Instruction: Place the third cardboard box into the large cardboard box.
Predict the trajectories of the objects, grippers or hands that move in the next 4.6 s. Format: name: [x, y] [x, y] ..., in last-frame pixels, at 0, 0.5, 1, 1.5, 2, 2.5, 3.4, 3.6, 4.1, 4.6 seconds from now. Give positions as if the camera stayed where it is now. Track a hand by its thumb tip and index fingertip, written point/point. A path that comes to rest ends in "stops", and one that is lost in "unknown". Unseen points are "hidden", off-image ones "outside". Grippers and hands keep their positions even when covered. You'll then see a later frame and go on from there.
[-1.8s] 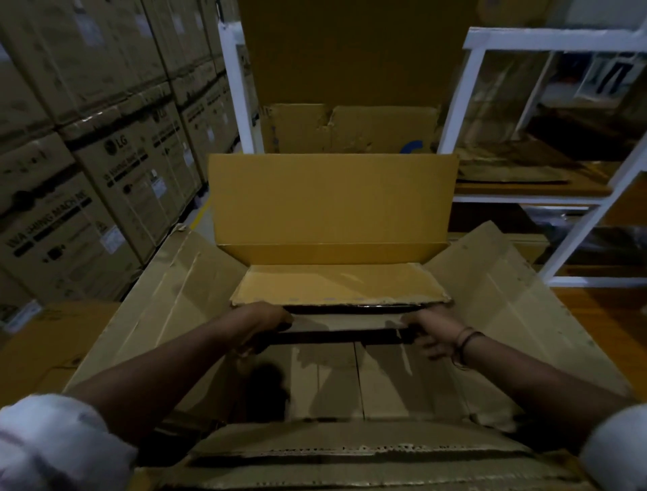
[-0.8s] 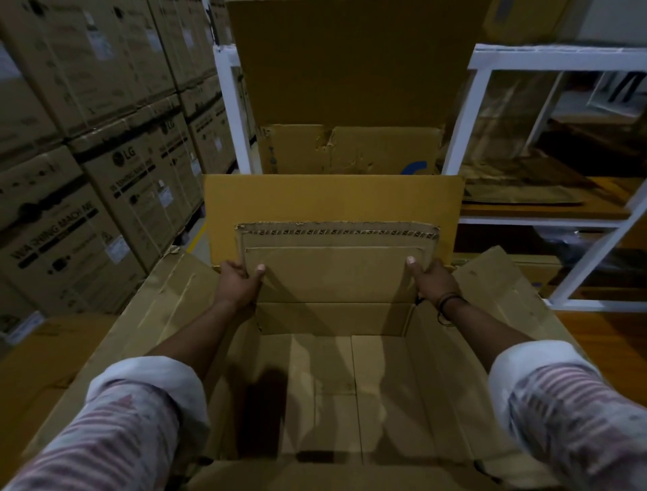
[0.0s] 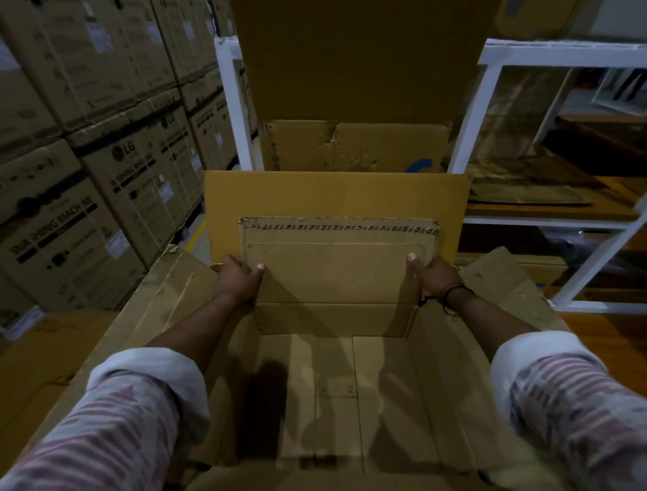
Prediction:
left hand: [261, 265]/[239, 264] [263, 261]/[238, 256] [257, 258]/[249, 272] [258, 257]/[248, 278] [252, 228]/[234, 231] [266, 246]/[250, 244] [287, 287]/[286, 261] [284, 291]/[284, 263] [289, 312]/[294, 267] [286, 307]/[293, 265]
right hand: [407, 250]/[422, 274] [401, 252]/[418, 251] [420, 256]/[429, 266] [418, 255]/[427, 268] [404, 244]/[413, 260] [387, 282]/[386, 280] [383, 300]/[375, 268] [381, 299]/[377, 268] [339, 304]/[336, 274] [362, 304]/[350, 272]

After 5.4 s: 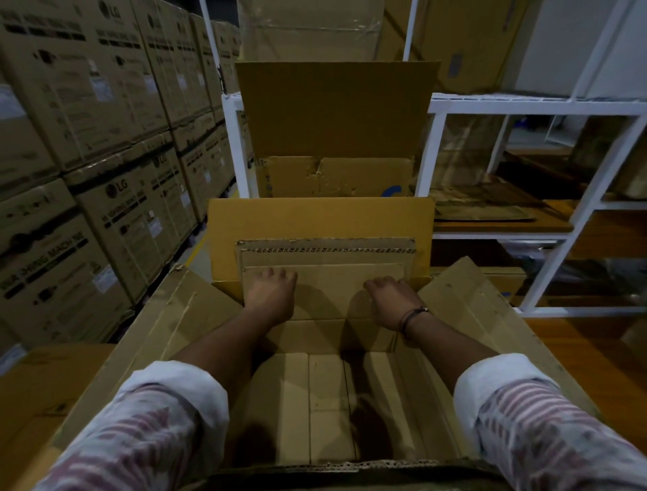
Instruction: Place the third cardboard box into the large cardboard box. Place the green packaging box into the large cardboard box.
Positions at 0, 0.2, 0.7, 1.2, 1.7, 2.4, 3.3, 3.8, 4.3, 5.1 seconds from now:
open brown cardboard box: [326, 364] [327, 364] [330, 410] stops
left hand: [291, 296]/[292, 274] [293, 292]/[293, 272] [318, 260]/[315, 246] [495, 275]/[485, 264] outside outside outside outside outside outside
right hand: [376, 302]/[368, 288] [373, 301]/[366, 287] [380, 273]/[374, 259] [545, 298]/[545, 289] outside outside outside outside outside outside

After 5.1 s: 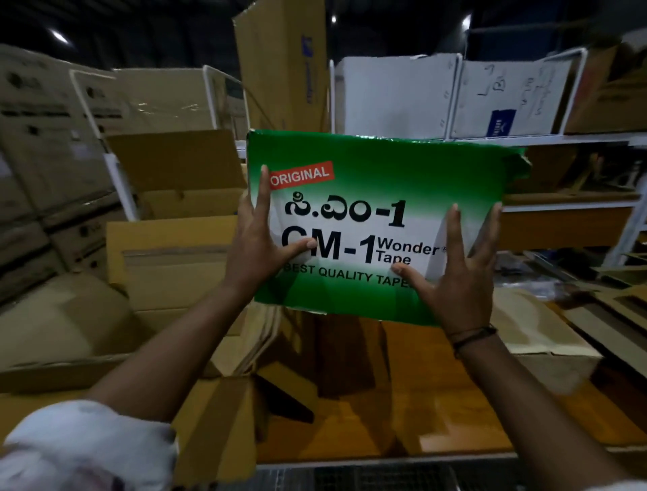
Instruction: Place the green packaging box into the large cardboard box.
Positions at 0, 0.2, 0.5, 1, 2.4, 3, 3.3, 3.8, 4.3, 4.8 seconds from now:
green and white tape box: [374, 228] [315, 213] [204, 231] [149, 300] [162, 323] [170, 321] [175, 325] [143, 313] [155, 316] [110, 304]
left hand: [314, 242]/[257, 167] [234, 235]/[171, 158] [120, 248]/[50, 178] [77, 317]/[18, 249] [136, 293]/[147, 281] [150, 295]/[157, 286] [160, 302]/[162, 303] [169, 257]/[179, 257] [148, 319]/[144, 321] [51, 268]/[46, 259]
right hand: [391, 260]/[456, 205] [311, 252]/[373, 197] [199, 264]/[248, 208] [194, 297]/[224, 247] [159, 277]/[172, 265] [175, 286]/[184, 280] [188, 328]/[196, 329] [184, 248]/[191, 249] [160, 292]/[173, 292] [88, 297]/[100, 291]

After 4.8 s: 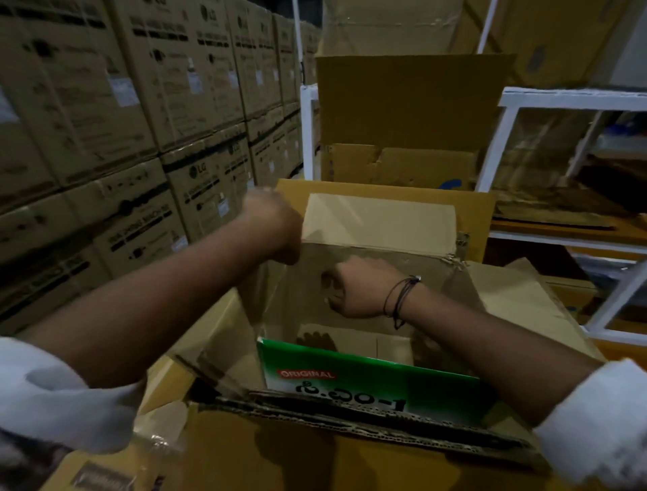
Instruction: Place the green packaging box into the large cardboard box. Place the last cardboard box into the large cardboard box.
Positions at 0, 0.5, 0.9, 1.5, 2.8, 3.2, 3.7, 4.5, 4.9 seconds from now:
green and white tape box: [369, 324] [372, 326] [371, 324] [372, 325] [525, 335] stops
left hand: [277, 250]/[266, 234] [321, 313]/[316, 300] [359, 354]/[343, 354] [371, 262]/[351, 279] outside outside outside outside outside
right hand: [325, 301]/[332, 290] [376, 333]/[380, 329] [381, 345]/[388, 343] [382, 281]/[407, 311] outside outside outside outside outside

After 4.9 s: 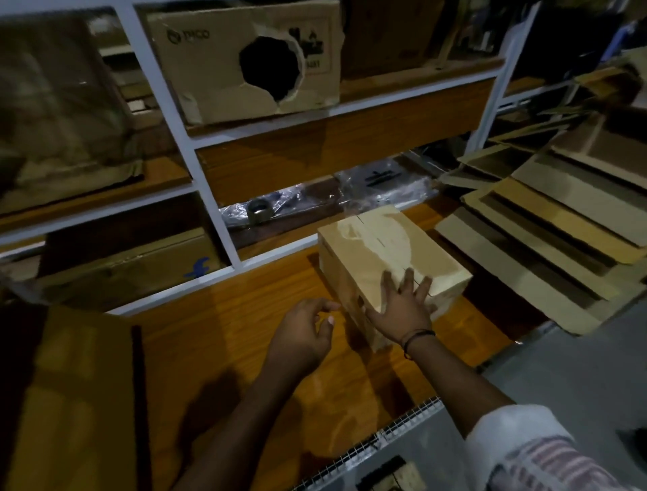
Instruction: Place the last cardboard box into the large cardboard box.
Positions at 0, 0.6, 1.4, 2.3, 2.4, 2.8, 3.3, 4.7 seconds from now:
small tan cardboard box: [389, 271] [311, 333] [301, 337] [266, 358] [259, 358] [212, 330] outside outside
left hand: [334, 313]/[338, 304] [304, 354]/[262, 332] [284, 406]/[246, 353] [230, 424]/[192, 365] [220, 424]/[181, 363] [152, 433]/[66, 361] unknown
right hand: [364, 305]/[390, 271] [374, 351]/[350, 325] [336, 389]/[337, 326] [283, 414]/[295, 347] [275, 415]/[288, 348] [236, 409]/[255, 327] outside/[6, 415] outside

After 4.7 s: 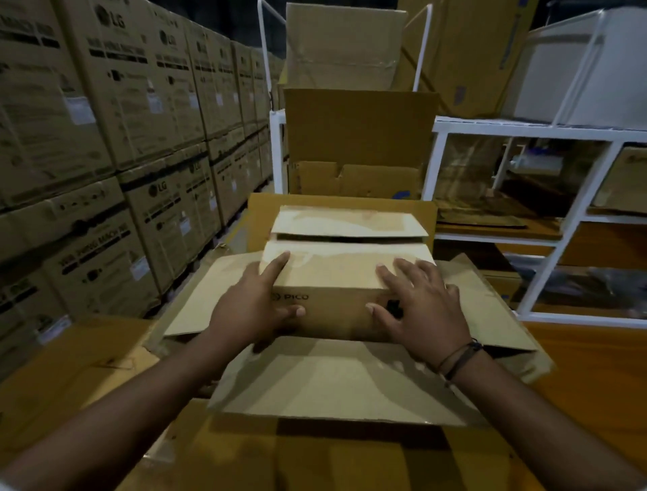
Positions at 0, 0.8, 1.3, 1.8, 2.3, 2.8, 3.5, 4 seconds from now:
small tan cardboard box: [346, 273] [348, 327] [344, 329] [349, 320] [339, 325] [337, 314] [340, 321] [343, 319]
left hand: [305, 313]/[285, 254] [335, 312]/[333, 295] [337, 322]/[337, 318] [343, 299]/[340, 308] [325, 332]/[325, 317] [318, 270]/[318, 264] [341, 316]/[346, 292] [343, 314]/[347, 285]
right hand: [371, 309]/[381, 272] [360, 309]/[367, 304] [353, 335]/[354, 323] [351, 310]/[358, 320] [350, 339]/[357, 344] [349, 338]/[358, 345] [349, 342]/[354, 341] [396, 307]/[393, 302]

